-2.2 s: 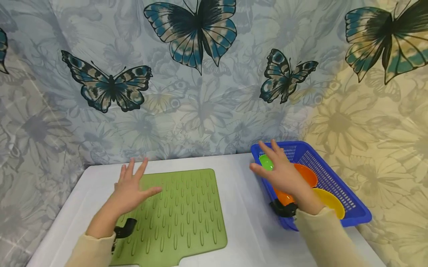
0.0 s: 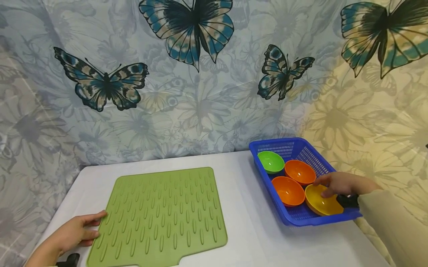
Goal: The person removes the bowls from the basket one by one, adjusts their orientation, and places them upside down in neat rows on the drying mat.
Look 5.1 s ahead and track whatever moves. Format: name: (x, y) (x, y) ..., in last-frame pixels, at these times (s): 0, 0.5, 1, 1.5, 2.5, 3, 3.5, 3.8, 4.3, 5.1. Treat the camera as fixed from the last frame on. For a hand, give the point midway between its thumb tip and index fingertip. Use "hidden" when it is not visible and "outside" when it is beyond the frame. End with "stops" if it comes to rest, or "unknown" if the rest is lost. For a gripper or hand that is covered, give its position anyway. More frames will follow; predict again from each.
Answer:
yellow bowl: (323, 200) (321, 201) (322, 201) (325, 193) (277, 178) (238, 180) (224, 184) (215, 187) (204, 194) (197, 192)
left hand: (108, 223) (108, 224) (108, 224) (108, 223) (107, 223) (107, 224) (121, 208) (163, 189) (193, 190) (189, 187)
right hand: (324, 192) (329, 193) (336, 192) (340, 187) (294, 175) (257, 175) (242, 179) (235, 182) (223, 188) (217, 187)

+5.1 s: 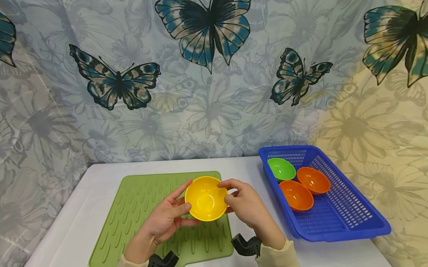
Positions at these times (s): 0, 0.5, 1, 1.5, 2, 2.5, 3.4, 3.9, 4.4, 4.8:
yellow bowl: (206, 199) (198, 192) (202, 193) (206, 200) (210, 207) (210, 206) (206, 201) (201, 202) (184, 198) (151, 187)
left hand: (197, 192) (194, 191) (204, 207) (204, 219) (209, 229) (212, 228) (211, 204) (208, 203) (189, 197) (156, 185)
right hand: (226, 193) (231, 177) (232, 177) (227, 185) (227, 193) (225, 193) (216, 187) (211, 190) (193, 192) (161, 182)

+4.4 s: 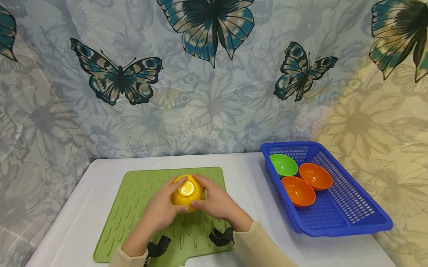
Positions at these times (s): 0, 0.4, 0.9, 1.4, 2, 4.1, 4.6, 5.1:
yellow bowl: (187, 194) (154, 183) (139, 180) (137, 181) (138, 182) stops
left hand: (192, 193) (159, 180) (141, 177) (141, 178) stops
right hand: (196, 187) (164, 177) (148, 174) (147, 175) (147, 177) (322, 161) unknown

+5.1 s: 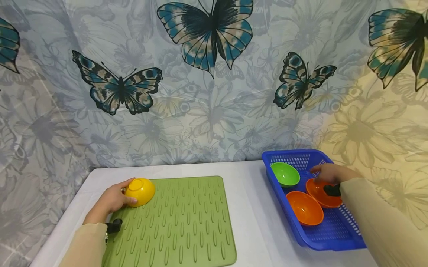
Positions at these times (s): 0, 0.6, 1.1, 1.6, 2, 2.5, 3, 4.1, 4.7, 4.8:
orange bowl: hidden (326, 196) (323, 193) (318, 187) (317, 175) (279, 167) (242, 182) (217, 200) (214, 206) (214, 208)
left hand: (140, 190) (141, 190) (140, 190) (141, 190) (140, 190) (141, 190) (143, 186) (210, 196) (208, 204) (209, 207)

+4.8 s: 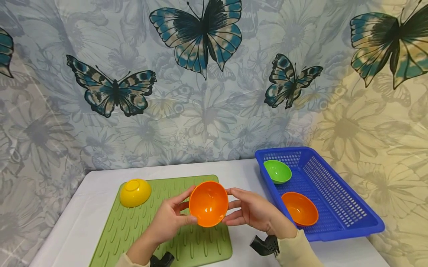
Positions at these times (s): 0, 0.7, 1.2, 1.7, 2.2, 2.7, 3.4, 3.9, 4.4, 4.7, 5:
orange bowl: (209, 204) (215, 214) (219, 222) (217, 221) (216, 212) (212, 210) (206, 197) (204, 186) stops
left hand: (203, 203) (212, 224) (210, 235) (211, 236) (219, 215) (214, 210) (208, 195) (207, 184) stops
right hand: (231, 193) (231, 203) (226, 210) (227, 206) (224, 197) (219, 199) (215, 194) (213, 184) stops

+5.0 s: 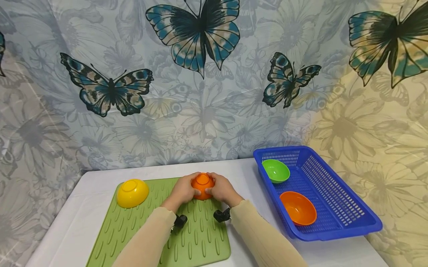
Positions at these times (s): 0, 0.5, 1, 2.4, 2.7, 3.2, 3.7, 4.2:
orange bowl: (298, 208) (298, 208) (298, 208) (298, 209) (300, 202) (301, 198) (301, 194) (306, 186)
right hand: (212, 183) (212, 183) (213, 184) (306, 204) (313, 199) (311, 197) (315, 196) (317, 188)

